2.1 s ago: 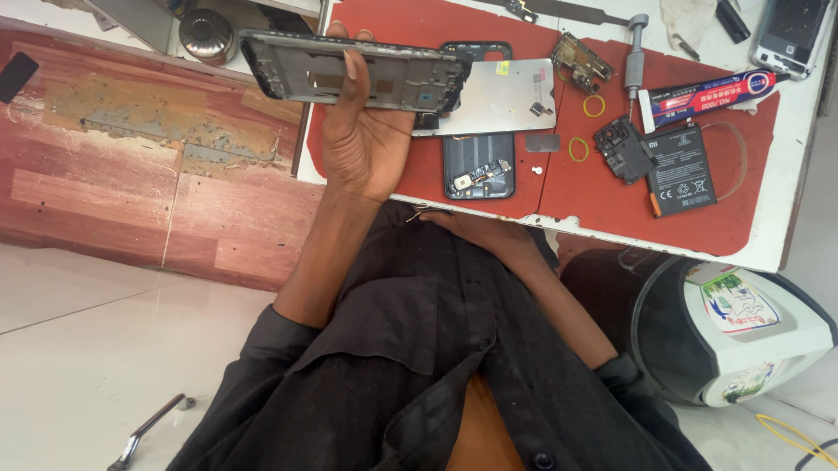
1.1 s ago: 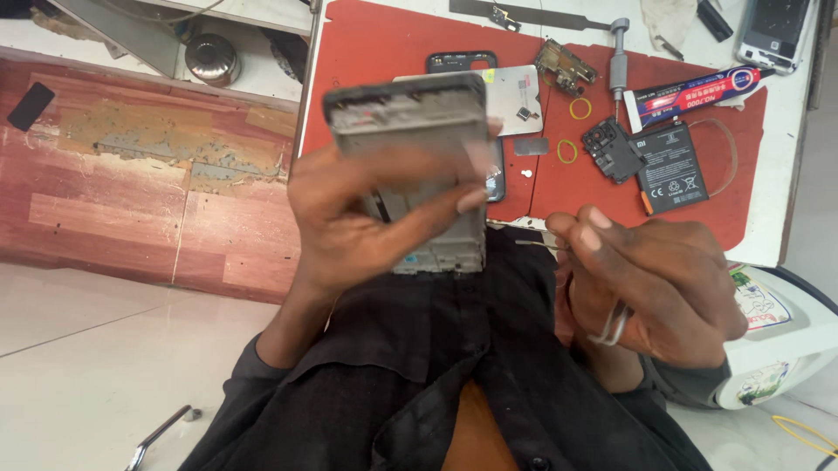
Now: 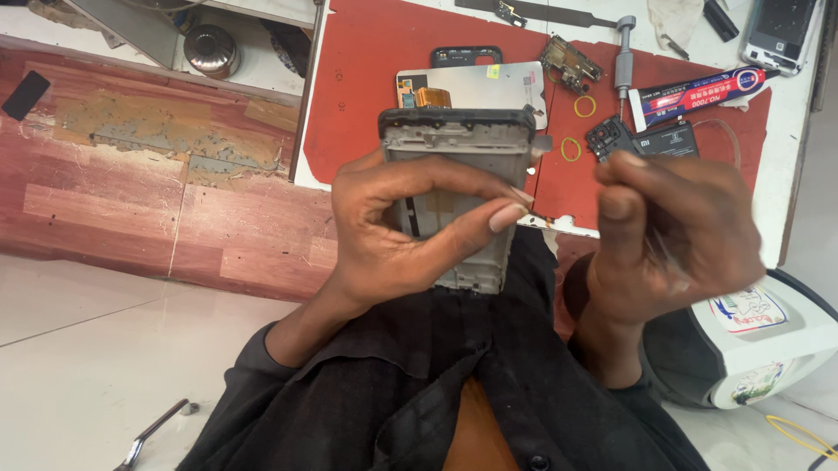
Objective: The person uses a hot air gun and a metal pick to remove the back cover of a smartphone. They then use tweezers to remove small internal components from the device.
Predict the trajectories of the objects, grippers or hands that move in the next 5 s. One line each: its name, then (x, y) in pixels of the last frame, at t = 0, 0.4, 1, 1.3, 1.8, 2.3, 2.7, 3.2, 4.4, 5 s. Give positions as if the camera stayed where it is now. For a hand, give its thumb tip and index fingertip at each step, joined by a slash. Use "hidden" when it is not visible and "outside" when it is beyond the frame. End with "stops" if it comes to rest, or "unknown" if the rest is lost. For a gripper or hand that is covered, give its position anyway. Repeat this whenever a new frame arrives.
grey smartphone mid-frame: (452, 196) (448, 187) (453, 191) (453, 185) (449, 180) (453, 181) (465, 175) (468, 177) (458, 179) (379, 130)
metal tweezers: (644, 242) (594, 225) (600, 206) (597, 195) (591, 201) (587, 206) (584, 201) (588, 200) (593, 201) (612, 160)
left hand: (507, 213)/(506, 200) (505, 194)/(500, 182) (514, 201)/(506, 182) (509, 197)/(501, 177) (508, 193)/(500, 170) (506, 186)/(502, 170) (509, 185)/(504, 164) (511, 186)/(506, 163) (505, 183)/(505, 167) (419, 99)/(419, 83)
right hand: (592, 196)/(623, 172) (550, 197)/(556, 193) (556, 191)/(545, 194) (551, 184)/(543, 191) (538, 179)/(541, 174) (537, 174)/(545, 179) (538, 168)/(537, 166) (543, 171)/(541, 172) (552, 168)/(544, 167) (580, 144)/(579, 153)

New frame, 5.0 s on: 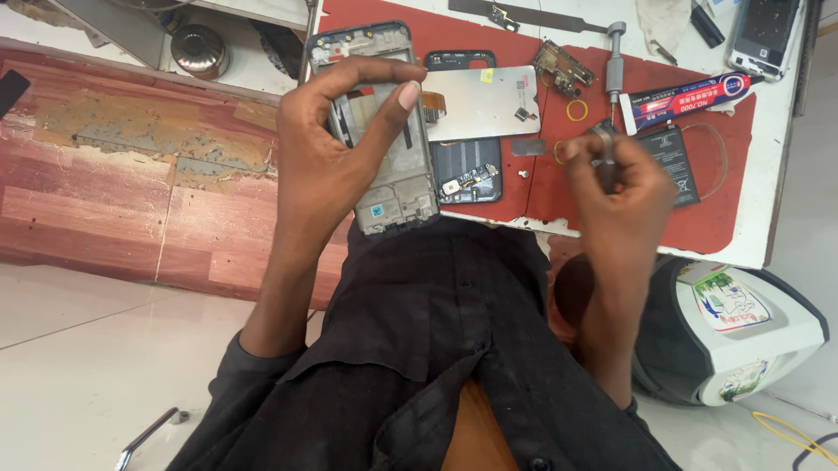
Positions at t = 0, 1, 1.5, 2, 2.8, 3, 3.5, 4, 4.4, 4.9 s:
grey smartphone mid-frame: (376, 127) (449, 147) (522, 165) (529, 90) (361, 98) (411, 119) (456, 134) (484, 157) (500, 189) (496, 192)
metal tweezers: (606, 160) (566, 150) (603, 148) (633, 151) (687, 157) (658, 167) (597, 165) (551, 121) (579, 120) (575, 119)
left hand: (417, 96)/(417, 80) (465, 122)/(452, 42) (530, 124)/(517, 28) (530, 130)/outside (268, 82)/(411, 29) (316, 84)/(468, 50) (377, 87)/(511, 85) (447, 121)/(476, 58) (480, 148)/(519, 63) (475, 146)/(516, 73)
right hand: (575, 143)/(573, 152) (539, 149)/(563, 104) (598, 156)/(599, 127) (565, 125)/(554, 92) (734, 138)/(792, 81) (691, 147)/(748, 99) (628, 145)/(660, 92) (536, 128)/(557, 93) (547, 84)/(570, 73) (550, 88)/(571, 73)

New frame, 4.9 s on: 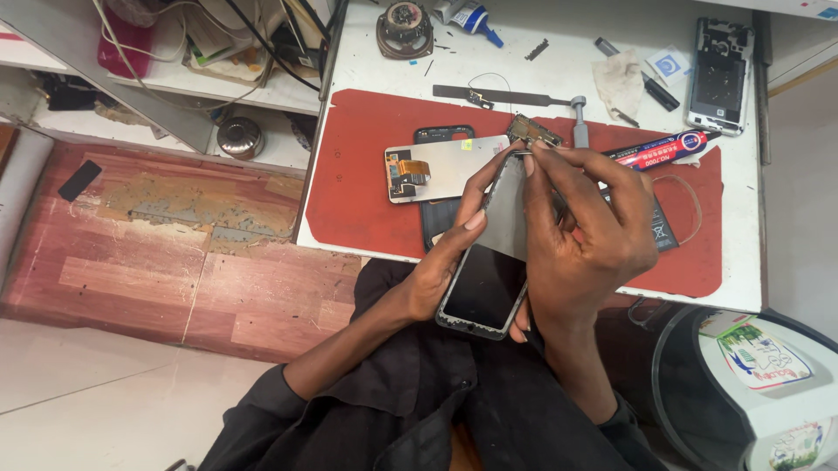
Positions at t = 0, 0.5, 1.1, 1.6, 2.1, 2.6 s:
grey smartphone mid-frame: (498, 246) (496, 246) (490, 228) (397, 163) (454, 169) (456, 183)
metal tweezers: (553, 186) (553, 175) (676, 205) (741, 220) (735, 220) (732, 219)
left hand: (475, 211)/(507, 154) (477, 208)/(506, 157) (466, 210)/(471, 137) (397, 155)/(374, 114) (452, 171)/(445, 108) (482, 188)/(464, 132)
right hand: (531, 164)/(543, 154) (527, 165)/(537, 155) (657, 162)/(671, 156) (723, 196)/(731, 192) (712, 194)/(721, 195) (710, 194)/(719, 196)

